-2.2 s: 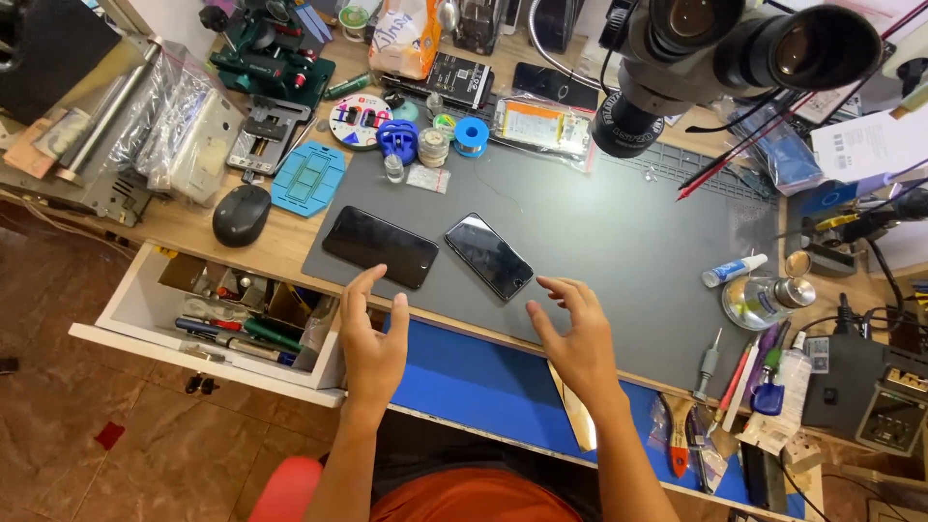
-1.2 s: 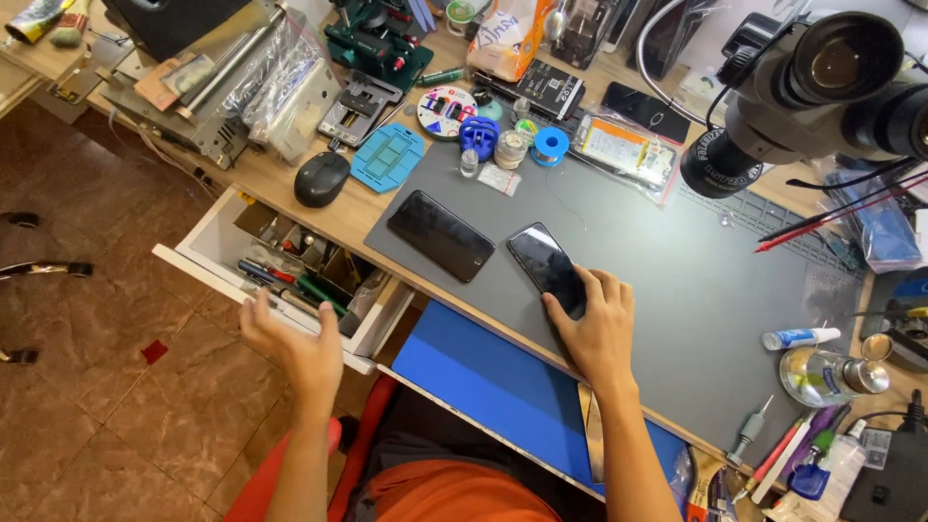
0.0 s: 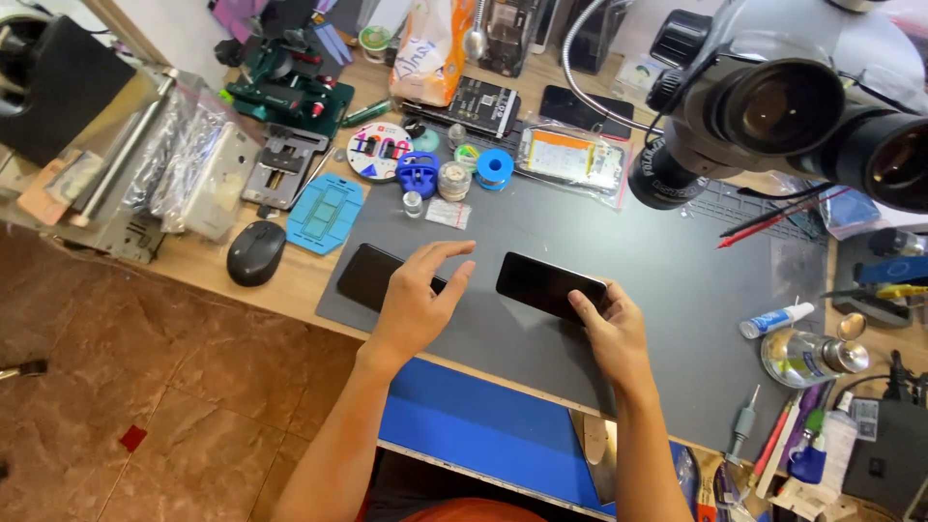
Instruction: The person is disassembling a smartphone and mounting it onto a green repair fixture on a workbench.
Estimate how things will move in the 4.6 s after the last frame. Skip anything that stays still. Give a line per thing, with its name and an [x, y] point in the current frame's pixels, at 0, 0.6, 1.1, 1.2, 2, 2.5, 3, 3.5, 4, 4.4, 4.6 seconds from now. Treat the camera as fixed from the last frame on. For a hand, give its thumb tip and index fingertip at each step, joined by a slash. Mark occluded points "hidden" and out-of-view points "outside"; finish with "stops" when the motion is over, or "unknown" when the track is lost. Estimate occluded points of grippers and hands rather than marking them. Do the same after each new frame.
smaller black smartphone: [551, 287] [560, 287] [586, 298] [584, 300] [572, 303] [577, 304] [571, 304] [573, 300] stops
blue pull-out tray: [544, 442] [544, 442] [544, 442] [544, 442] [574, 460] [587, 495] [593, 500] stops
glass pump bottle with metal cap: [806, 357] [806, 357] [806, 357] [806, 357] [806, 357] [806, 357] [806, 357] [806, 357] [815, 358] [770, 269] [755, 239]
left hand: [464, 265]/[472, 249] [533, 309]/[546, 292] [568, 329]/[579, 306] [566, 331]/[576, 310] [564, 335]/[573, 318] [560, 334]/[568, 317] [557, 330]/[564, 311] stops
right hand: [575, 294]/[578, 283] [585, 290]/[596, 269] [645, 366]/[657, 355] [636, 398]/[641, 400] [544, 512]/[561, 514] outside outside [787, 474]/[814, 483] [798, 358]/[852, 359] [749, 263]/[793, 263] [736, 234]/[778, 234]

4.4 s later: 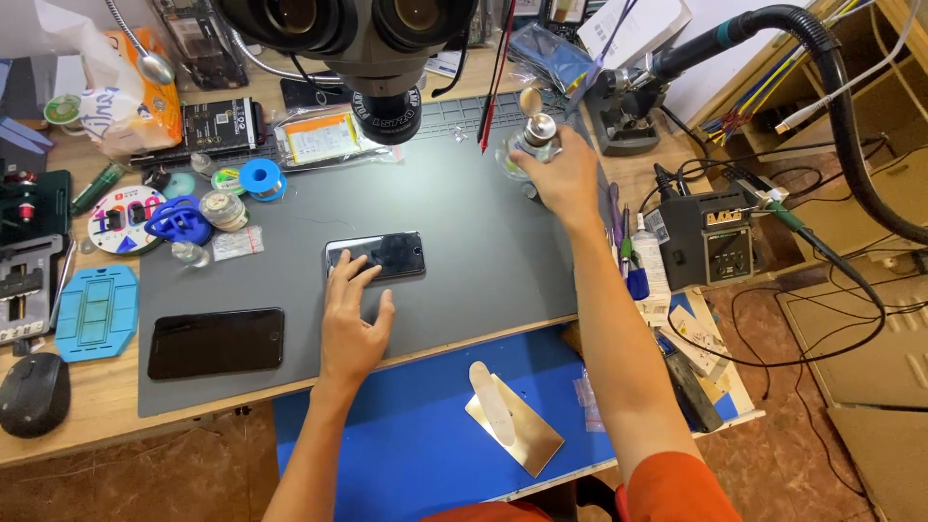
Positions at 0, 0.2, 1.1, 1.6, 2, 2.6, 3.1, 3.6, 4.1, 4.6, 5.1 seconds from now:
glass pump bottle with metal cap: [532, 149] [513, 130] stops
thick grey screwdriver: [577, 277] [577, 276] [576, 273] [580, 242] stops
small dark blue needle bottle: [637, 283] [637, 283] [637, 283] [637, 283] [621, 245] [571, 147] stops
green-handled craft knife: [626, 244] [626, 244] [626, 244] [626, 244] [613, 226] [594, 203] [624, 188] [596, 268] [585, 213] stops
purple toothbrush: [616, 220] [616, 220] [616, 220] [616, 220] [616, 220] [616, 220] [616, 220] [616, 220] [616, 197] [599, 215] [595, 239]
left hand: [387, 293]/[381, 268] [386, 292]/[381, 269] [385, 293]/[379, 270] [383, 292]/[376, 270] [382, 293]/[375, 271] [382, 294]/[375, 271] [380, 293]/[375, 272] [382, 292]/[376, 271] [381, 292]/[375, 271] [381, 293]/[375, 271] [366, 305]/[368, 288]
right hand: [510, 152]/[545, 135] [494, 133]/[528, 118] [576, 288]/[590, 275] [616, 281]/[645, 270] [620, 269]/[626, 258] [622, 208]/[604, 196] [625, 208]/[636, 204] [594, 287]/[610, 278] [600, 222]/[609, 214] [603, 230]/[608, 210] [520, 281]/[515, 274]

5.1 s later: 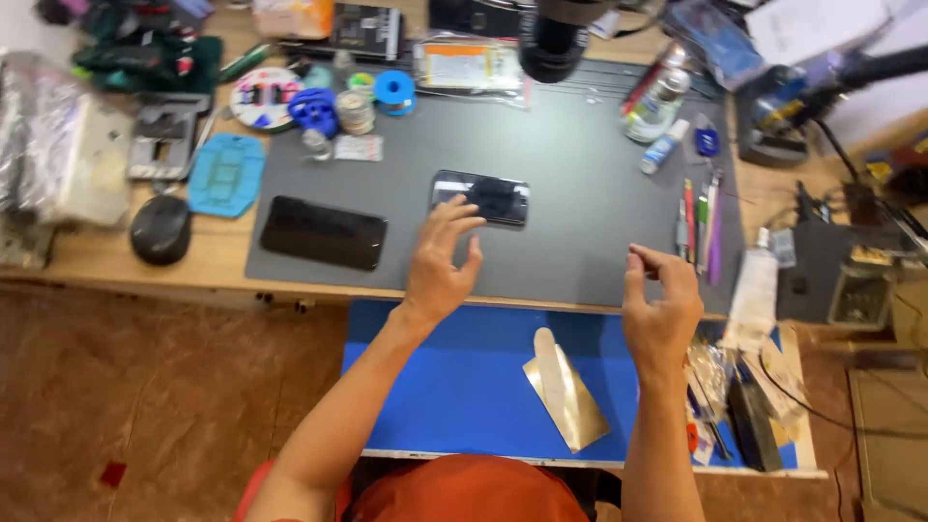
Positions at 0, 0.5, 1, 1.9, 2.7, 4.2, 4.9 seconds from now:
white tool drawer: hidden [238, 307] [260, 296] [237, 353] [200, 363] [160, 400] [160, 400]
thin metal rod tool: [202, 142] [202, 142] [202, 142] [202, 142] [199, 153] [119, 327] [126, 337]
left hand: [472, 238]/[482, 221] [168, 310]/[183, 312] [229, 276]/[240, 275] [215, 445]/[218, 441] [194, 460]/[163, 485] [113, 394]/[104, 387] [33, 427]/[10, 421]
right hand: [634, 259]/[632, 249] [407, 274]/[395, 269] [307, 318]/[297, 315] [214, 190]/[197, 186] [212, 123]/[204, 128] [126, 308]/[128, 299] [126, 309]/[132, 300]

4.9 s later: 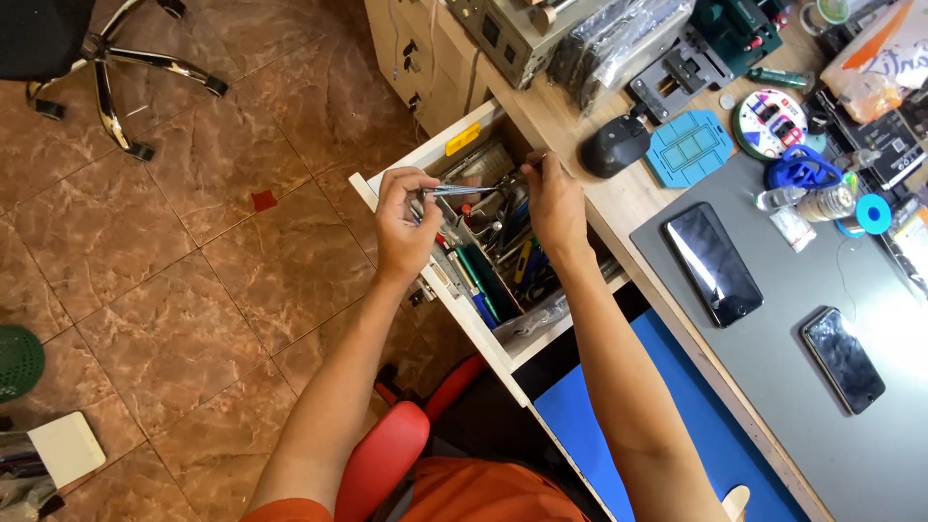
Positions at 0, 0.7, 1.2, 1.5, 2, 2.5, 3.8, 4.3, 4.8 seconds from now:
smaller black smartphone: [842, 360] [842, 360] [842, 360] [842, 360] [842, 360] [842, 360] [874, 378] [862, 369] [868, 372]
white tool drawer: [478, 246] [478, 246] [478, 246] [489, 240] [521, 221] [580, 213] [567, 222] stops
blue pull-out tray: [660, 435] [660, 435] [660, 435] [660, 435] [660, 435] [660, 435] outside [711, 521] [728, 519]
slim silver precision screwdriver: hidden hidden hidden hidden [816, 450] [921, 500] outside stops
left hand: [431, 196]/[437, 182] [432, 197]/[438, 181] [489, 233]/[503, 219] [543, 324]/[545, 280] [575, 292]/[585, 266] [708, 340]/[732, 341] [882, 407]/[909, 404] [849, 419]/[888, 392] [839, 416]/[877, 389]
right hand: [523, 164]/[533, 161] [519, 168]/[530, 162] [487, 246]/[492, 218] [598, 306]/[598, 295] [822, 464]/[794, 443] outside/[904, 490] outside outside outside

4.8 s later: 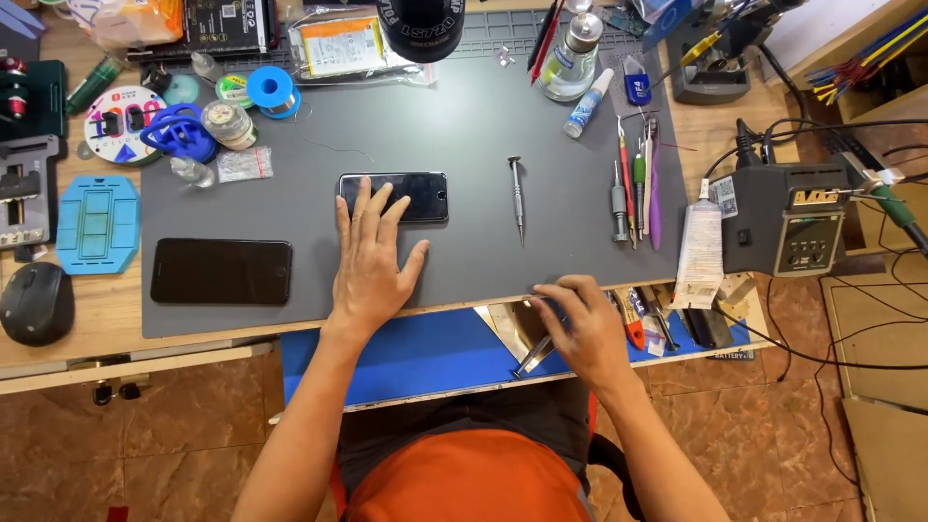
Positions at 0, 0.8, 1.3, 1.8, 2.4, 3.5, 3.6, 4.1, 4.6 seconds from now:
smaller black smartphone: [393, 197] [395, 196] [395, 196] [396, 198] [376, 183] [369, 194] [367, 197] [375, 206] [376, 204]
slim silver precision screwdriver: [516, 196] [523, 175] [511, 173] [511, 173] [511, 173] [521, 156] [533, 171] [518, 156] [497, 168]
slim silver precision screwdriver: [534, 355] [561, 335] [499, 200] [489, 153] [464, 143] [499, 132] stops
left hand: [425, 243]/[408, 202] [529, 367]/[526, 360] [473, 281]/[482, 284] [438, 223]/[424, 169] [427, 210]/[391, 137] [431, 200]/[391, 150] [428, 203]/[386, 154] [433, 209]/[394, 161] [430, 205]/[392, 160]
right hand: [536, 300]/[539, 287] [534, 193]/[535, 190] [533, 226]/[520, 196] [495, 188]/[482, 195] [482, 190]/[481, 173] [528, 168]/[536, 165] [534, 161]/[536, 157] [525, 156]/[534, 142] [502, 177]/[523, 174]

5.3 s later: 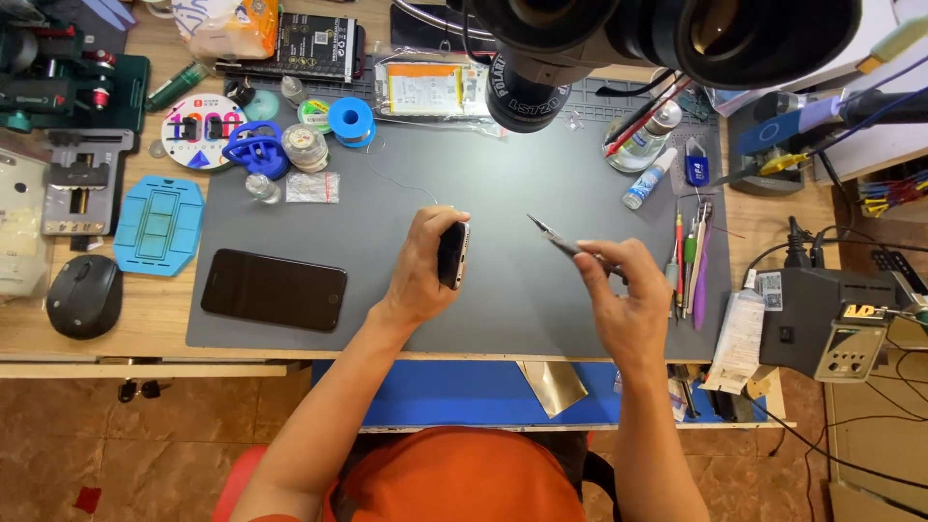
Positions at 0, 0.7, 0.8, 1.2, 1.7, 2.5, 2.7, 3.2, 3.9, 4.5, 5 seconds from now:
slim silver precision screwdriver: [574, 249] [530, 267] [529, 267] [521, 272] [513, 274] [522, 276] [523, 277] [530, 272] [539, 265] stops
right hand: [578, 252]/[582, 245] [554, 253]/[531, 273] [551, 253]/[530, 274] [535, 264]/[534, 273] [531, 270]/[530, 267] [540, 272]/[539, 267] [540, 272]/[539, 268] [539, 271]/[543, 261] [538, 264]/[542, 260] [540, 258]/[543, 259] [532, 256]/[538, 257]

